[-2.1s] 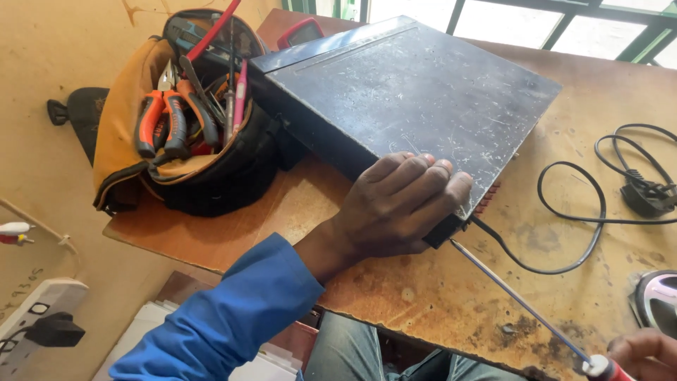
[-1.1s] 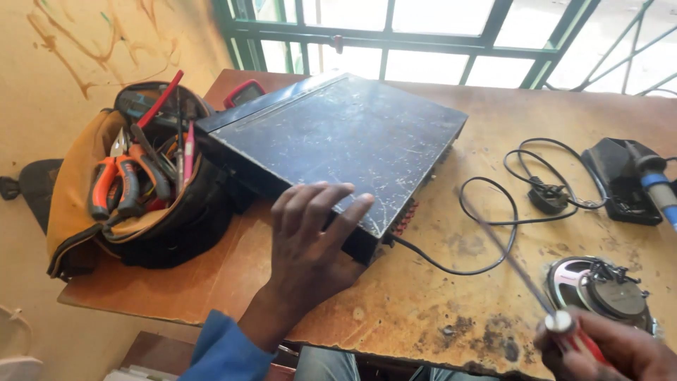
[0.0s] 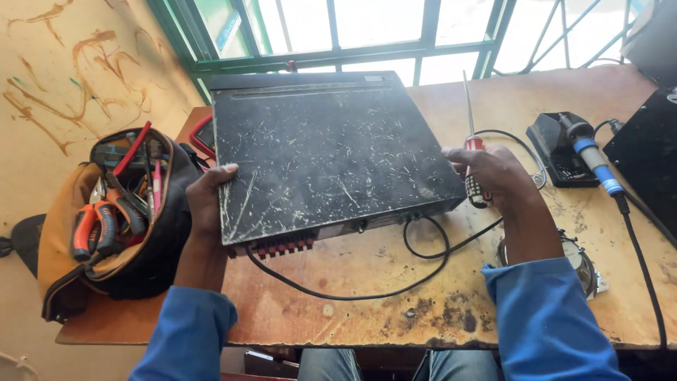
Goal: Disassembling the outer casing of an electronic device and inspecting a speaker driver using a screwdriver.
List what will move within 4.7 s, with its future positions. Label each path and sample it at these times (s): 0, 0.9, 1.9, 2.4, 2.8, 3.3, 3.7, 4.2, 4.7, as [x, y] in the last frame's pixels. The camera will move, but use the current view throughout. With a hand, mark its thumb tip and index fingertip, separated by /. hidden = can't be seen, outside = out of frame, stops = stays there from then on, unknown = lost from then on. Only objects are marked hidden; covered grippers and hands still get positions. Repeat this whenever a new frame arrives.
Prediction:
scratched black electronic device: [328, 157] [337, 165] [328, 177] [325, 172] [319, 166] [317, 171] stops
screwdriver with red and white striped handle: [473, 146] [463, 169] [479, 184] [478, 186] [584, 169] [632, 181] [604, 201] [609, 201] [591, 210]
large round speaker driver: [573, 265] [573, 265] [573, 265] [573, 265] [573, 265] [573, 265] [539, 263] [546, 262] [556, 266]
left hand: [236, 171]/[238, 174] [274, 166]/[257, 167] [443, 206]/[446, 199] [438, 210]/[440, 209] [447, 210]/[459, 194] [552, 248]/[554, 232] [576, 256]/[568, 218] [568, 257]/[553, 193] [561, 254]/[565, 224]
right hand: [452, 149]/[461, 160] [438, 183]/[451, 200] [449, 217]/[465, 203] [448, 204]/[464, 212] [555, 178]/[551, 178] [631, 182]/[613, 181] [590, 215]/[591, 212] [590, 221]/[592, 211] [564, 241]/[572, 217]

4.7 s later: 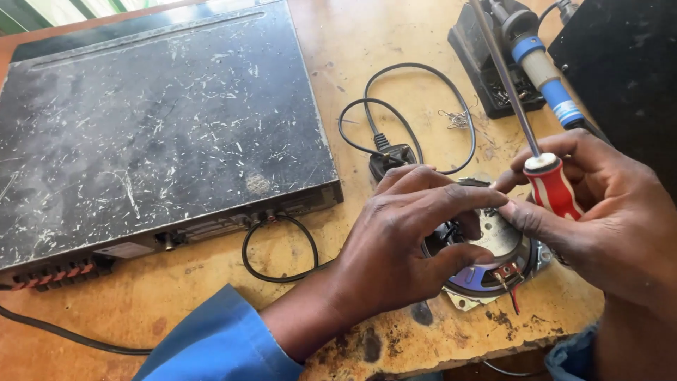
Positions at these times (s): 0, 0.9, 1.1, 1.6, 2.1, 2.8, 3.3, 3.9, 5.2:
screwdriver with red and white striped handle: [538, 159] [535, 161] [544, 164] [539, 163] [534, 161] [569, 152] [396, 198] [399, 237] hidden
large round speaker driver: [489, 243] [487, 247] [479, 244] [478, 245] [474, 243] [473, 244] [473, 244] [469, 243] hidden
left hand: [495, 259]/[501, 199] [472, 205]/[482, 150] [425, 223]/[456, 160] [423, 218]/[441, 136] [415, 243]/[448, 172] [422, 175]/[455, 158] [405, 121]/[379, 184] [432, 165]/[414, 236] unknown
right hand: [500, 210]/[511, 171] [499, 214]/[509, 170] [505, 217]/[513, 173] [505, 216]/[509, 172] [499, 209]/[508, 167] [597, 138]/[540, 137] [519, 204]/[500, 193] [427, 270]/[475, 191] unknown

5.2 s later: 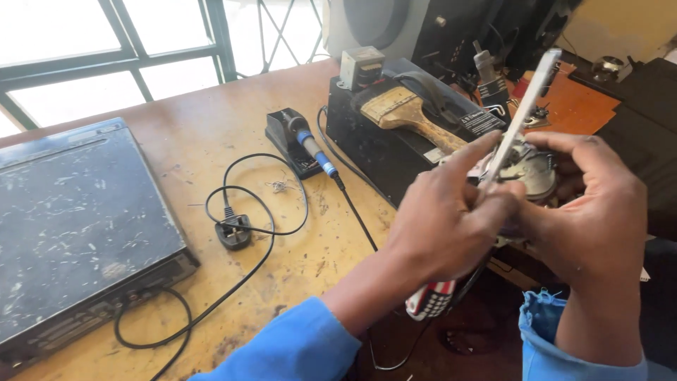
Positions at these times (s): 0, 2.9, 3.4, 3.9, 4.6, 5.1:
screwdriver with red and white striped handle: [481, 196] [472, 259] [477, 261] [410, 279] [174, 372] [185, 364]
small speaker driver with screws on its magnet: hidden hidden hidden [399, 209] [265, 297] [267, 298]
left hand: [516, 187]/[501, 130] [516, 188]/[517, 174] [523, 213]/[509, 215] [421, 293]/[415, 294] [197, 348]/[214, 321] [215, 344]/[220, 344]

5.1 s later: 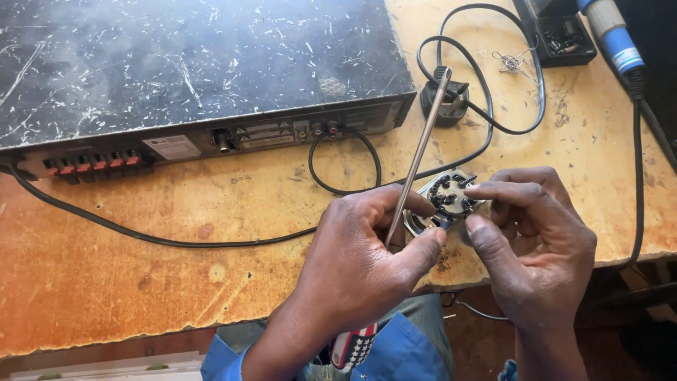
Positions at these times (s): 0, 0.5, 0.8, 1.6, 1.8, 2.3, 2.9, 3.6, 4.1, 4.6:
screwdriver with red and white striped handle: [390, 235] [386, 240] [387, 240] [380, 227] [356, 241] [332, 236] [288, 203] [342, 205] [404, 233] [420, 237]
small speaker driver with screws on its magnet: [446, 199] [445, 202] [443, 198] [481, 168] stops
small black screw: hidden hidden hidden hidden hidden hidden hidden hidden [210, 132] [232, 139]
left hand: [441, 233]/[434, 233] [433, 237]/[429, 227] [431, 243]/[433, 227] [463, 213]/[472, 194] [436, 225]/[449, 201] [397, 218]/[407, 209] [294, 165]/[302, 167] [175, 116]/[195, 124] [193, 117]/[208, 120] [222, 137]/[243, 136]
right hand: [472, 214]/[473, 191] [452, 211]/[458, 196] [455, 207]/[456, 199] [480, 202]/[477, 200] [459, 207]/[458, 214] [430, 202]/[411, 208] [344, 273]/[342, 221] [382, 250]/[374, 218] [446, 273]/[446, 231] [470, 282]/[462, 240]

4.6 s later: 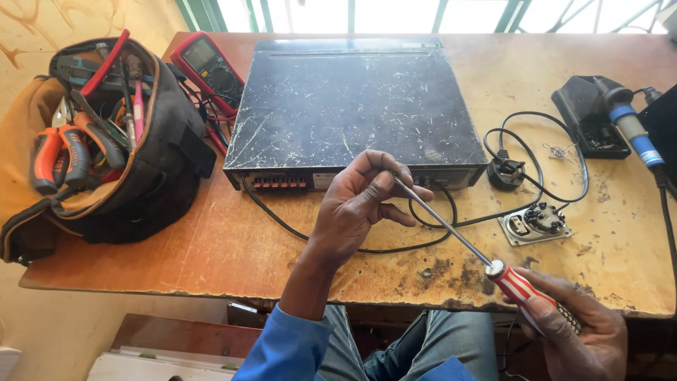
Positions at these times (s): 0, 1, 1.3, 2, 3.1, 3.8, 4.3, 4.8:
screwdriver with red and white striped handle: [490, 265] [488, 268] [487, 271] [492, 277] [530, 307] [540, 301] [552, 314] [548, 309]
small black screw: [395, 177] [396, 176] [397, 180] [405, 189] [482, 195] [481, 173] [488, 179] [486, 178]
left hand: [391, 175]/[400, 176] [388, 173]/[397, 178] [389, 177]/[397, 181] [401, 185]/[408, 187] [459, 183]/[479, 172] [482, 193]/[491, 182] [482, 192]/[487, 184] [489, 199]/[470, 180]
right hand: [531, 299]/[523, 271] [530, 304]/[515, 274] [532, 305]/[520, 278] [536, 312]/[522, 286] [551, 379]/[551, 328] outside/[569, 325] outside/[578, 336] outside/[577, 331]

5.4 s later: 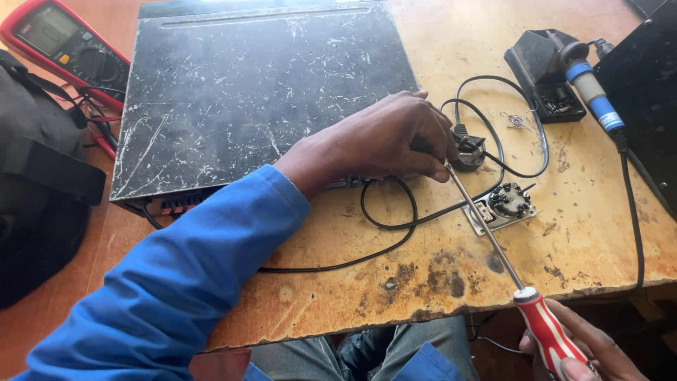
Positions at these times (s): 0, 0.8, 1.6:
right hand: [583, 371]/[550, 307] [575, 351]/[560, 296] [586, 363]/[559, 298]

